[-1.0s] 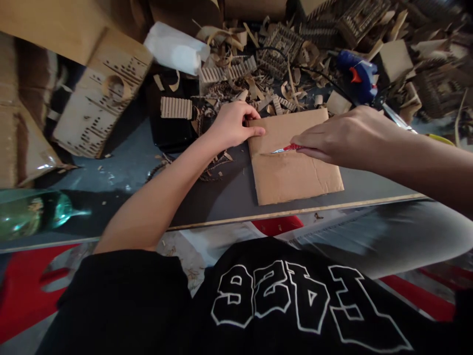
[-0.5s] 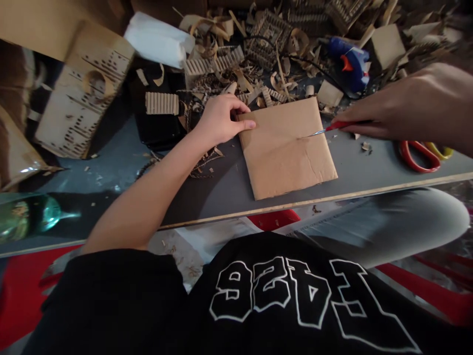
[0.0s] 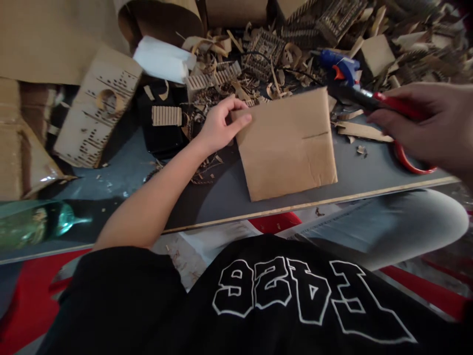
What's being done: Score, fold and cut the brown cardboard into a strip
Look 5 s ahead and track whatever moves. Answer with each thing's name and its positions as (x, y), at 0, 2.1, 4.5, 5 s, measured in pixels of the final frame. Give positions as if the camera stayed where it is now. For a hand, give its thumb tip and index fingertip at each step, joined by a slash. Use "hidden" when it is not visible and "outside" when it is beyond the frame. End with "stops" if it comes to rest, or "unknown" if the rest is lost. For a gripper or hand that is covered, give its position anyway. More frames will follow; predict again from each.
brown scored cardboard sheet: (287, 144) (276, 155) (277, 143) (295, 107)
red utility knife: (384, 103) (282, 145) hidden (378, 91)
left hand: (254, 116)/(247, 114) (267, 130)/(243, 127) (266, 119)/(233, 116) (253, 114)/(243, 116)
right hand: (364, 119)/(370, 108) (280, 143)/(281, 141) unknown

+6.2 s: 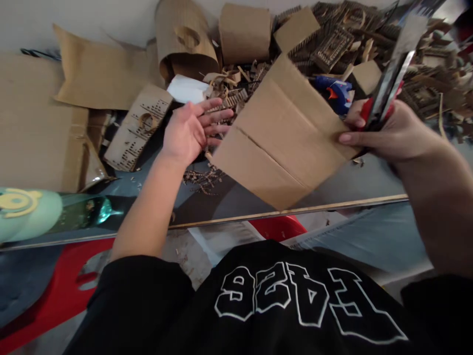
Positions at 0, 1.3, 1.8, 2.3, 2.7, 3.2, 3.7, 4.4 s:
brown scored cardboard sheet: (285, 133) (266, 147) (267, 149) (255, 94) (271, 117) (264, 145) (270, 147) (262, 148)
red utility knife: (387, 87) (287, 152) (321, 140) (364, 124) (344, 110) (326, 137) (337, 117) (296, 141)
left hand: (206, 105)/(226, 110) (241, 128)/(240, 135) (241, 131)/(241, 131) (212, 109)/(214, 110) (219, 144)/(233, 147) unknown
right hand: (328, 145)/(357, 131) (295, 154)/(303, 161) unknown

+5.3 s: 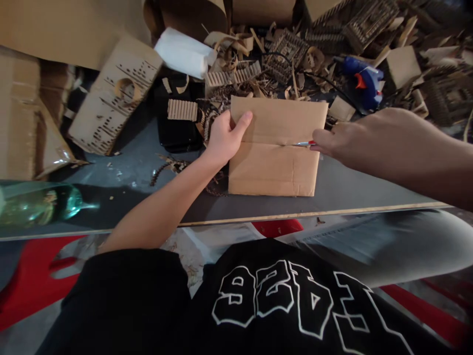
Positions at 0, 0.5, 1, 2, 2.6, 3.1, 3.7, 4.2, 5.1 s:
brown scored cardboard sheet: (276, 147) (272, 143) (301, 91) (315, 145) (282, 132) (297, 95) (299, 81) (291, 96) (277, 123)
red utility knife: (310, 144) (338, 134) (382, 119) (422, 103) (311, 135) (297, 171) (298, 176) (314, 164) (345, 151)
left hand: (253, 109)/(249, 116) (245, 107)/(244, 117) (260, 119)/(255, 116) (211, 52)/(263, 94) (244, 97)/(237, 116) (228, 88)/(237, 104) (220, 81)/(237, 90) unknown

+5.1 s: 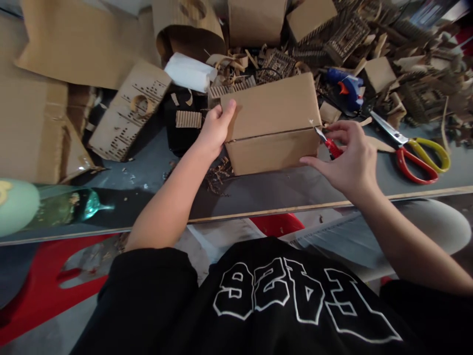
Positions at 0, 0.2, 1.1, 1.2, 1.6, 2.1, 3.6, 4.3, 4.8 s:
brown scored cardboard sheet: (272, 126) (275, 131) (272, 131) (269, 133) (270, 130) (273, 135) (275, 73) (299, 141) (285, 125)
red utility knife: (332, 147) (321, 151) (336, 141) (323, 140) (296, 136) (294, 143) (387, 117) (360, 76) (420, 31)
left hand: (238, 92)/(238, 113) (244, 97)/(244, 114) (239, 105)/(236, 123) (241, 106)/(235, 124) (240, 108)/(238, 121) (245, 108)/(239, 125) (222, 84)/(235, 90) (237, 123)/(240, 110) (237, 89)/(246, 104)
right hand: (299, 160)/(323, 136) (296, 159)/(319, 150) (316, 153)/(326, 136) (310, 150)/(315, 142) (291, 139)/(307, 135) (300, 146)/(309, 149) (351, 127)/(354, 133) (333, 125)/(349, 106) (356, 69)/(380, 54)

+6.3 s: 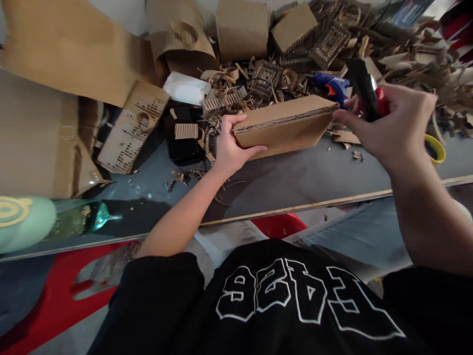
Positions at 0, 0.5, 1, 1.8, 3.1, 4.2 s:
brown scored cardboard sheet: (285, 125) (281, 132) (274, 142) (271, 137) (272, 126) (289, 110)
red utility knife: (368, 96) (327, 118) (311, 128) (281, 125) hidden (352, 141)
left hand: (268, 152)/(243, 118) (261, 143)/(241, 109) (239, 114)/(236, 140) (235, 116)/(240, 136) (231, 114)/(234, 136) (259, 117)/(251, 113)
right hand: (330, 115)/(348, 111) (305, 130)/(321, 140) (296, 131)/(314, 121) (284, 129)/(303, 132) unknown

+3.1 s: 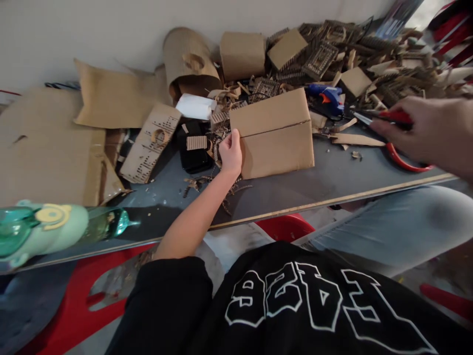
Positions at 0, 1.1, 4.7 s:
brown scored cardboard sheet: (272, 133) (286, 119) (252, 113)
left hand: (235, 125)/(239, 144) (260, 126)/(253, 123) (233, 124)/(224, 118)

